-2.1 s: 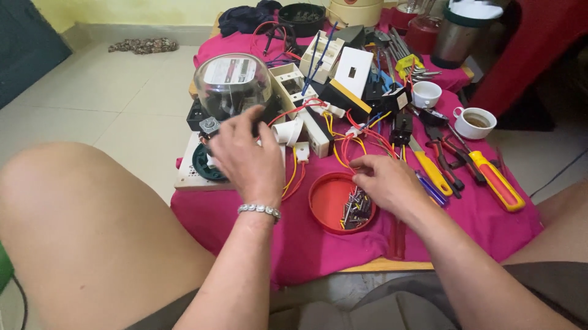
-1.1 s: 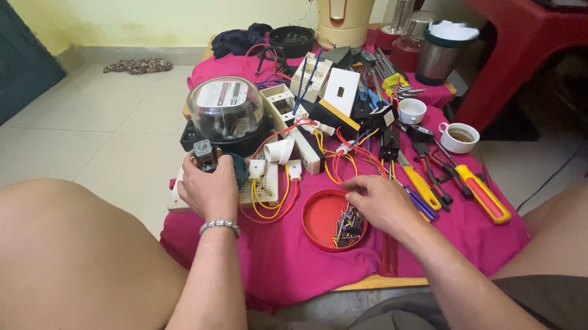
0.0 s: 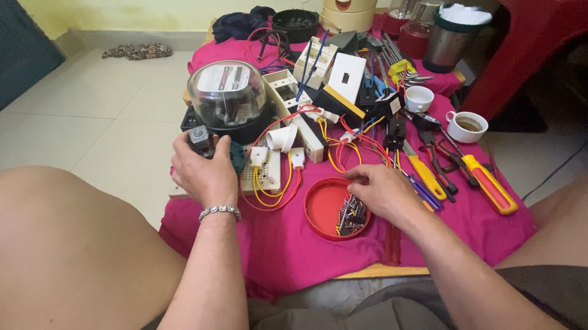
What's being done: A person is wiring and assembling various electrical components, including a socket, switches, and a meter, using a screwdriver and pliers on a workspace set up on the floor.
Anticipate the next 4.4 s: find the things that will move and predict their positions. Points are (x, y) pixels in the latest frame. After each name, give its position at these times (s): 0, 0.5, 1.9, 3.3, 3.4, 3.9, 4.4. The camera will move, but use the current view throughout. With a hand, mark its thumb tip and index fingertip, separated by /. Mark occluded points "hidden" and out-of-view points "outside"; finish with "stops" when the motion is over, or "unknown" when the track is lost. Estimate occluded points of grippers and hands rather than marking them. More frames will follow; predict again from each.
white plug with yellow wires: (259, 157) (259, 157) (259, 157) (278, 152) (277, 151) (271, 152) (281, 141)
white bulb holder: (282, 138) (282, 138) (282, 138) (292, 147) stops
left hand: (229, 140)/(191, 134) (247, 130)/(221, 108) (240, 136)/(216, 96) (285, 162)/(261, 150) (287, 161)/(264, 152) (275, 162)/(260, 153) (288, 160)/(275, 137)

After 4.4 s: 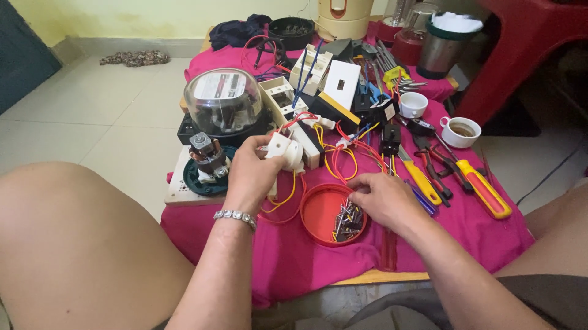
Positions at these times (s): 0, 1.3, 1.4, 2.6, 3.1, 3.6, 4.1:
white plug with yellow wires: (277, 147) (312, 153) (311, 151) (299, 155) (308, 157) stops
left hand: (285, 165)/(271, 142) (313, 147)/(302, 142) (316, 153)/(301, 144) (299, 155)/(293, 155) (308, 158)/(301, 163) stops
right hand: (354, 198)/(350, 190) (352, 165)/(353, 162) (352, 164)/(356, 158) (362, 187)/(357, 179) (358, 191)/(354, 183) stops

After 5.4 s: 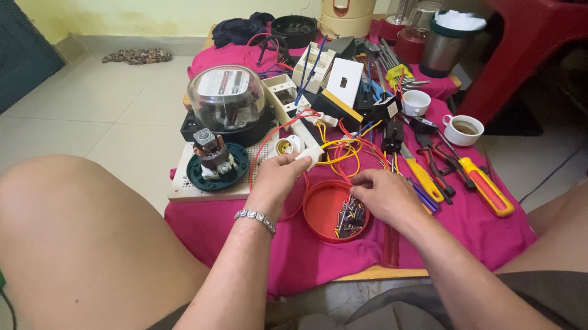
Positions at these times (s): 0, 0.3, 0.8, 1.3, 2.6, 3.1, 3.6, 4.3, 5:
red round lid holding screws: (336, 212) (336, 212) (336, 212) (336, 212) (330, 216) (332, 214) (327, 229) (330, 219) (336, 214)
left hand: (309, 159)/(303, 160) (310, 160)/(304, 160) (308, 161)/(303, 160) (311, 161)/(299, 158) (317, 169)/(308, 164) (313, 169)/(306, 164) (316, 164)/(306, 160) (321, 171)/(313, 165) (317, 173)/(309, 166)
right hand: (356, 192)/(353, 185) (356, 192)/(352, 184) (357, 193)/(354, 184) (358, 198)/(355, 185) (353, 200)/(346, 196) (355, 198)/(349, 193) (342, 208)/(337, 198) (353, 203)/(347, 194) (360, 196)/(356, 190)

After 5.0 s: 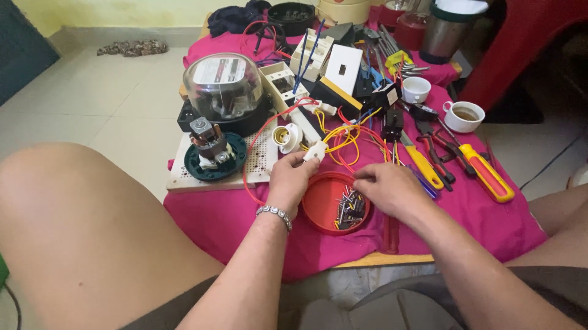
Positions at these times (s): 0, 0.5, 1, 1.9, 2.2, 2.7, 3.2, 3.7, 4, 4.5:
long red-handled screwdriver: (390, 232) (390, 232) (402, 218) (375, 202) (378, 205) (380, 206) (383, 207) stops
left hand: (317, 162)/(308, 156) (311, 165)/(309, 159) (318, 165)/(311, 159) (309, 152)/(298, 147) (308, 155)/(298, 148) (309, 156)/(301, 148) (310, 158)/(303, 147) (310, 160)/(303, 147) (312, 161)/(306, 147) (315, 161)/(308, 149)
right hand: (360, 185)/(356, 179) (407, 186)/(406, 196) (399, 202)/(402, 211) (375, 213)/(364, 186) (376, 213)/(364, 190) (378, 211)/(365, 192) (382, 209)/(364, 192) (389, 200)/(370, 207) (391, 202)/(380, 209) (387, 204)/(365, 200)

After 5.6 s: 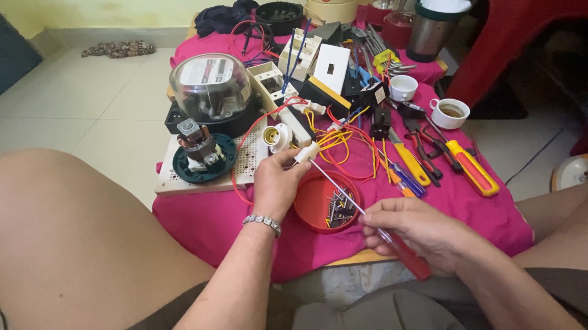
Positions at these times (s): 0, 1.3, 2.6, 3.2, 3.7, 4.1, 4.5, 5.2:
white plug with yellow wires: (307, 153) (313, 163) (313, 164) (313, 164) (314, 164) (315, 166) (315, 165) (309, 164)
long red-handled screwdriver: (376, 226) (379, 226) (359, 200) stops
left hand: (309, 168)/(300, 152) (315, 180)/(309, 165) (311, 181)/(307, 167) (314, 181)/(307, 168) (315, 180)/(307, 170) (314, 182)/(309, 171) (312, 181)/(307, 170) (304, 179)/(302, 166)
right hand: (365, 217)/(360, 222) (358, 203)/(352, 208) stops

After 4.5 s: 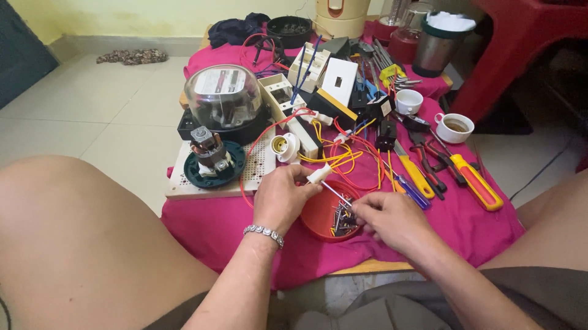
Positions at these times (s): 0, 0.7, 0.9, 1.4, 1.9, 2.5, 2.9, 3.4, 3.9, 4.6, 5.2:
white plug with yellow wires: (320, 174) (314, 172) (314, 172) (312, 171) (314, 161) (314, 158) (341, 172) (338, 179) (341, 177) (320, 173) (316, 167)
long red-handled screwdriver: (362, 213) (364, 213) (366, 217) (364, 217) (385, 198) (377, 189) hidden hidden hidden (402, 213) (402, 213)
left hand: (317, 189)/(312, 179) (309, 188)/(308, 174) (309, 185)/(308, 173) (310, 181)/(309, 171) (315, 168)/(311, 167) (313, 161)/(309, 163) (339, 188)/(341, 166) (351, 197)/(341, 169) (346, 188)/(338, 171) (314, 165)/(317, 169) (320, 171)/(315, 169)
right hand: (358, 212)/(354, 214) (360, 215)/(356, 214) (362, 219)/(358, 219) (360, 221)/(358, 221) (382, 203)/(373, 195) (374, 188)/(367, 182) (351, 163)/(348, 168) (346, 172)/(348, 166) (343, 173)/(349, 164) (392, 162)/(394, 153) (387, 172)/(396, 169)

